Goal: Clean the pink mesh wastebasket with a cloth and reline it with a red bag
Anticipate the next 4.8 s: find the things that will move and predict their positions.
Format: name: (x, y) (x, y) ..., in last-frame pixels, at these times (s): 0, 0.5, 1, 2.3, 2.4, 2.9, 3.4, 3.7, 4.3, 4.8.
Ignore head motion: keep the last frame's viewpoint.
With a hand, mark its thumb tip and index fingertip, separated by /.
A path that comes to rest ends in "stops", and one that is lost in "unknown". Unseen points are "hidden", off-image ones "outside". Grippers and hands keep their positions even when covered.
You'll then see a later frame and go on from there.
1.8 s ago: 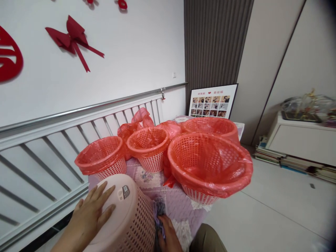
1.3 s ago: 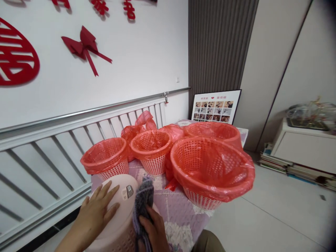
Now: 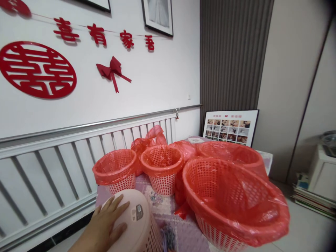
pale pink mesh wastebasket: (132, 228) (130, 229) (123, 231) (125, 239) (125, 239) (128, 239) (132, 245) (130, 244) (127, 248) (121, 250)
gray and purple cloth: hidden hidden hidden (151, 210) (155, 214) (158, 220) (152, 213) (162, 236) (159, 228) (154, 230)
left hand: (123, 223)/(127, 204) (117, 195)/(114, 183) (125, 201)/(120, 188) (129, 205)/(125, 189) stops

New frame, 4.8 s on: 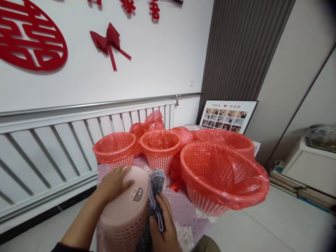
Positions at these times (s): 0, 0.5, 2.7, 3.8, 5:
pale pink mesh wastebasket: (126, 212) (128, 218) (127, 223) (131, 216) hidden
gray and purple cloth: (154, 198) (164, 219) outside (131, 166) (144, 178)
left hand: (132, 180)/(130, 167) (132, 180)/(130, 167) (133, 179)/(130, 166) (132, 180)/(127, 159) unknown
right hand: (154, 216)/(156, 197) (162, 225)/(165, 213) outside (133, 169)/(128, 165) (143, 188)/(143, 181)

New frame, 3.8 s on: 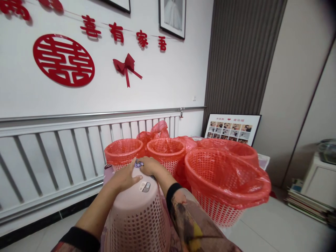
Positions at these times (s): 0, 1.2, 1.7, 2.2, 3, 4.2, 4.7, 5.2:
pale pink mesh wastebasket: (139, 210) hidden (132, 219) (131, 223) hidden (128, 226) stops
gray and purple cloth: (139, 165) (152, 174) (147, 169) (162, 214) (159, 210) (159, 216) (162, 232) (151, 215)
right hand: (141, 167)/(137, 164) (151, 182)/(150, 177) (147, 173)/(142, 168) (161, 209)/(157, 202) (160, 215)/(157, 201) (157, 225)/(157, 208) (161, 239)/(162, 220) (149, 235)/(152, 211)

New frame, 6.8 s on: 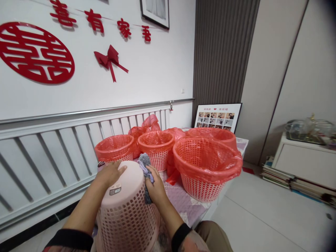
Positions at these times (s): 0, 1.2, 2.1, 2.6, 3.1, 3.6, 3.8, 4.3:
pale pink mesh wastebasket: (127, 209) hidden (122, 211) (125, 212) (121, 216) (109, 223) (105, 227) (103, 230)
gray and purple cloth: (146, 173) (147, 183) (146, 200) (158, 219) (168, 219) (164, 233) (163, 235) (162, 235)
right hand: (148, 179)/(145, 166) (149, 199)/(144, 185) (145, 210)/(146, 193) (160, 221)/(162, 207) (169, 212)/(172, 204) (161, 213)/(160, 207) (158, 215)/(158, 210) (158, 216)/(157, 211)

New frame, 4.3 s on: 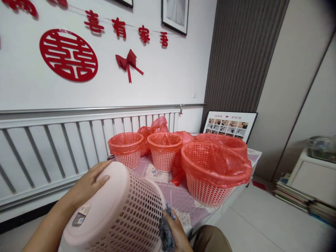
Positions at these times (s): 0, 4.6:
pale pink mesh wastebasket: (117, 211) (137, 197)
gray and purple cloth: (167, 227) (143, 168)
left hand: (110, 174)/(113, 162) (119, 203)/(115, 186)
right hand: (164, 209)/(162, 205) (147, 172)/(143, 170)

